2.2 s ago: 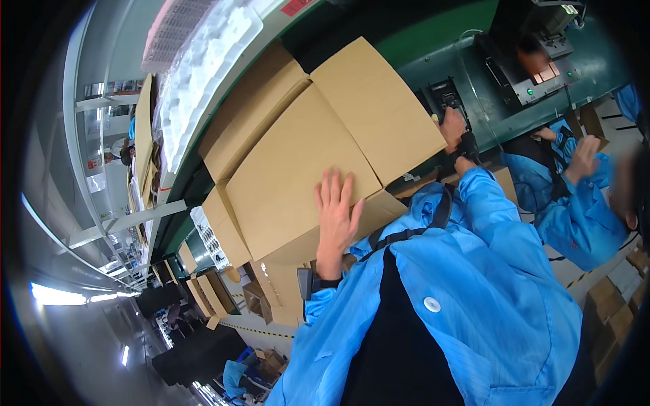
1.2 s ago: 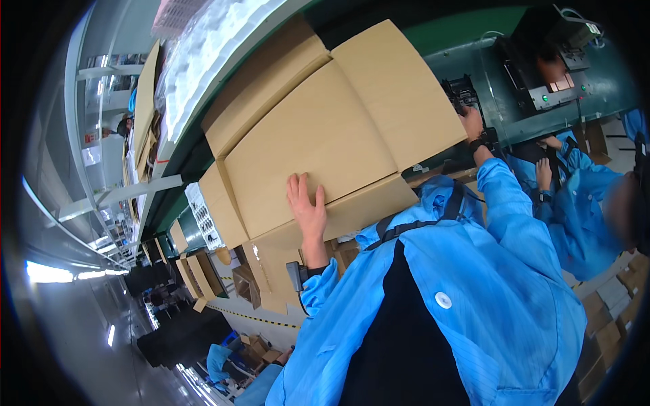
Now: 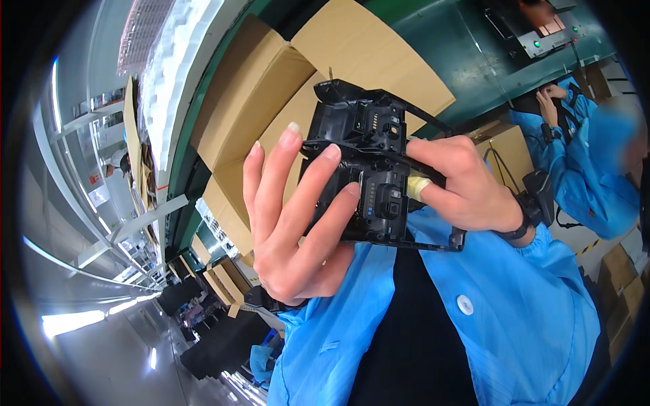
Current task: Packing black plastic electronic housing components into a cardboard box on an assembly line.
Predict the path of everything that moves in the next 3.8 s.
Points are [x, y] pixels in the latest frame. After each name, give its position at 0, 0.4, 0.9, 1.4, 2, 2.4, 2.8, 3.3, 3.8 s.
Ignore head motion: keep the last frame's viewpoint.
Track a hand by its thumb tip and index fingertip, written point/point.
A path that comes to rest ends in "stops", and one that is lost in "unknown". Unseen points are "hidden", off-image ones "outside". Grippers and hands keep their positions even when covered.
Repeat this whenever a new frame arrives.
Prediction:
black plastic housing: [371, 198] [369, 195] [359, 183] [358, 188] [353, 196] [348, 196] [341, 206] [334, 228] [333, 233]
black plastic housing: [368, 122] [367, 120] [364, 92] [356, 109] [337, 134] [331, 137] [328, 136] [328, 143] [328, 146]
left hand: [346, 230]/[351, 184] [339, 226]/[344, 176] [329, 216]/[329, 172] [329, 224]/[320, 176] [331, 229]/[313, 192] [325, 234]/[308, 197] [330, 239]/[301, 203] [329, 251]/[295, 229] [327, 254]/[295, 233]
right hand: [420, 182]/[407, 162] [417, 178]/[404, 158] [420, 168]/[415, 147] [412, 171]/[405, 151] [399, 179]/[384, 161] [392, 176]/[378, 164] [389, 186]/[370, 168] [391, 201]/[387, 185] [392, 204]/[390, 189]

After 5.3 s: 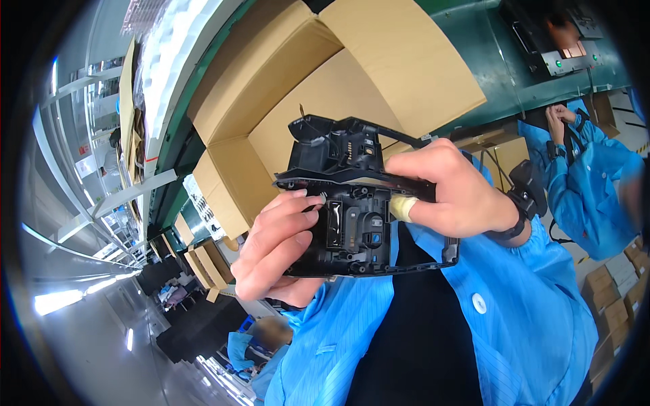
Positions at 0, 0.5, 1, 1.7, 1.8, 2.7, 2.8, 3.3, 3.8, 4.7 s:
black plastic housing: [361, 228] [268, 184] [275, 150] [269, 157] stops
black plastic housing: [345, 148] [273, 144] [330, 92] [273, 153] [274, 157] [254, 152] [255, 141] [268, 138] [258, 131] [329, 156]
left hand: [333, 251]/[302, 232] [234, 201]/[222, 185] [263, 140]/[262, 133] [276, 177]/[274, 136] [277, 183]/[279, 142] [259, 163]/[257, 152] [261, 147]/[259, 139] [263, 126]/[261, 115] [288, 139]/[288, 136] [377, 64]/[379, 65]
right hand: [407, 204]/[391, 185] [335, 143]/[331, 159] [359, 128]/[368, 127] [316, 171]/[320, 165] [313, 179]/[317, 173] [315, 167]/[319, 150] [339, 151]/[342, 137] [351, 153]/[351, 148] [347, 172]/[351, 168] [366, 166]/[363, 156]

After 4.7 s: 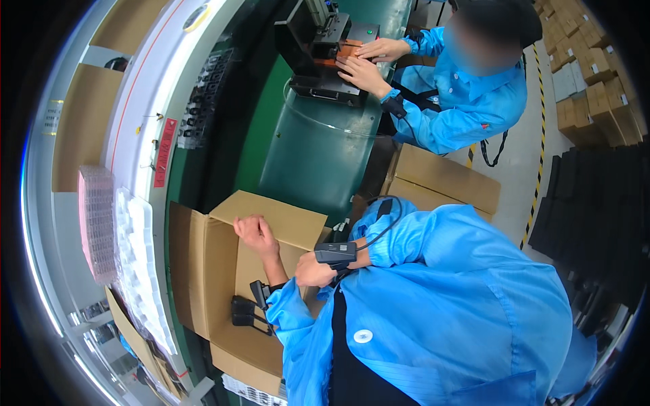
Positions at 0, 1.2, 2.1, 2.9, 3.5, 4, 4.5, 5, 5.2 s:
black plastic housing: hidden hidden hidden hidden hidden [292, 165] [300, 157] [294, 136] [268, 219]
left hand: [262, 219]/[264, 218] [289, 220]/[289, 221] [403, 341]/[416, 294] [361, 204]/[355, 193] [345, 226]/[341, 225] [370, 234]/[366, 227] [369, 232]/[366, 231] [341, 291]/[330, 277] [295, 310]/[267, 298]
right hand: [318, 282]/[311, 278] [332, 286]/[329, 281] [331, 280]/[329, 277] [322, 275]/[318, 275] [305, 247]/[294, 239] [255, 249]/[223, 226] [317, 168]/[314, 148] [331, 149]/[332, 146] [331, 215]/[321, 197]

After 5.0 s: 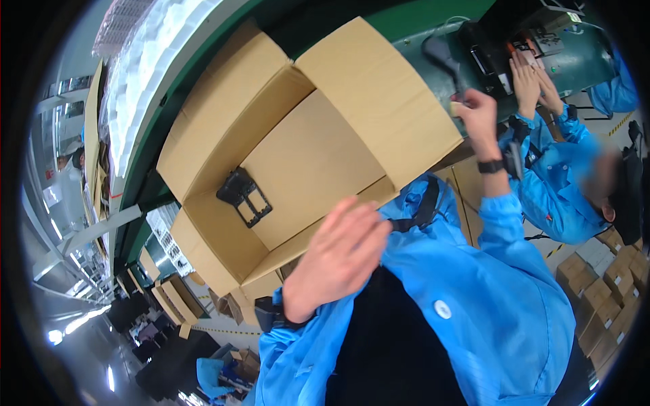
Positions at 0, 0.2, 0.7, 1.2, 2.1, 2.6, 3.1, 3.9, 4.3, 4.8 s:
black plastic housing: [447, 66] [385, 118] [313, 210] [298, 229] [297, 244] [291, 249] [259, 247] [236, 214] [251, 185] [261, 174]
left hand: [377, 247]/[384, 228] [333, 244]/[332, 220] [307, 230]/[304, 205] [298, 240]/[296, 223] [315, 257]/[297, 246] [306, 282]/[279, 254] [304, 269]/[273, 243] [286, 207]/[272, 193] [256, 172]/[246, 169] [255, 169]/[247, 153]
right hand: [454, 106]/[456, 104] [436, 174]/[448, 152] [398, 226]/[392, 199] [396, 234]/[391, 211] [393, 243]/[388, 214] [385, 246]/[382, 221] [383, 244]/[379, 215] [346, 203]/[334, 174] [351, 206]/[347, 187] [353, 198]/[358, 190]

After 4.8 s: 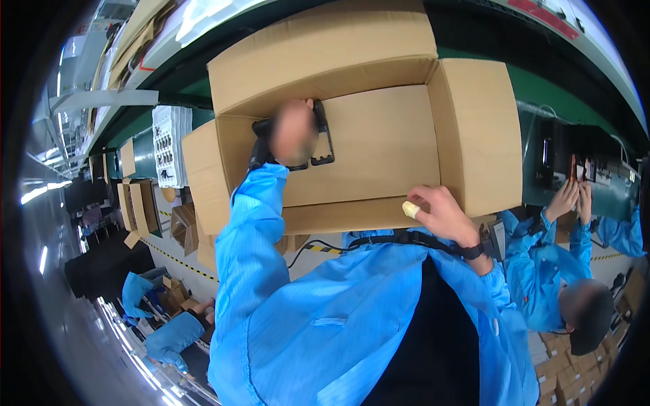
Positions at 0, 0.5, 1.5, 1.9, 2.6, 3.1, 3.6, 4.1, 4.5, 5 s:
black plastic housing: [321, 132] [386, 142] stops
black plastic housing: hidden [504, 147] [535, 153] [441, 226] [433, 231] [433, 230] [431, 231] [441, 232] [431, 233] [418, 177]
left hand: [306, 122]/[309, 102] [435, 194]/[448, 164] [450, 219]/[471, 202] [428, 246]/[446, 224] [423, 231]/[426, 215] [415, 241]/[423, 212] [400, 251]/[418, 217] [409, 252]/[425, 214] [383, 225]/[384, 212] [393, 185]/[391, 167]
right hand: [409, 208]/[413, 202] [474, 157]/[474, 156] [518, 211]/[541, 197] [463, 287]/[490, 240] [459, 280]/[488, 250] [456, 280]/[486, 249] [456, 284]/[480, 245] [471, 281]/[482, 245] [461, 286]/[488, 253] [466, 252]/[465, 211]

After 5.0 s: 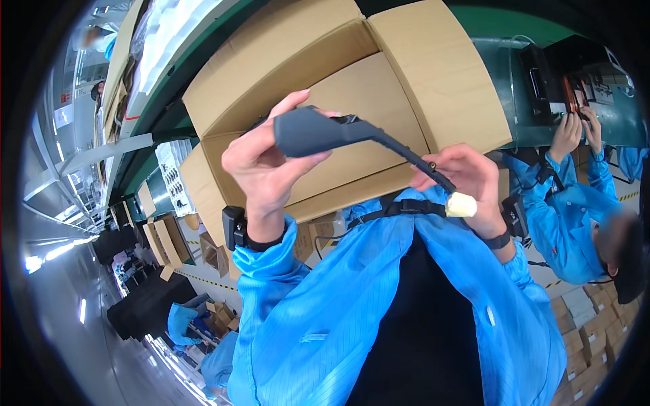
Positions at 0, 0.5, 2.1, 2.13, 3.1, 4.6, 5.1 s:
black plastic housing: [350, 132] [314, 117] [316, 96] stops
black plastic housing: [488, 82] [488, 82] [434, 118] [429, 126] [383, 152] [380, 165] [390, 167]
left hand: [326, 147]/[317, 130] [303, 106]/[301, 92] [392, 181]/[410, 133] [387, 181]/[409, 133] [352, 177]/[354, 138] [355, 194]/[351, 163] [350, 207]/[341, 162]
right hand: [445, 201]/[435, 157] [435, 157]/[436, 146] [470, 199]/[493, 168] [465, 202]/[487, 170] [440, 218]/[467, 186] [444, 229]/[468, 187] [456, 231]/[474, 188]

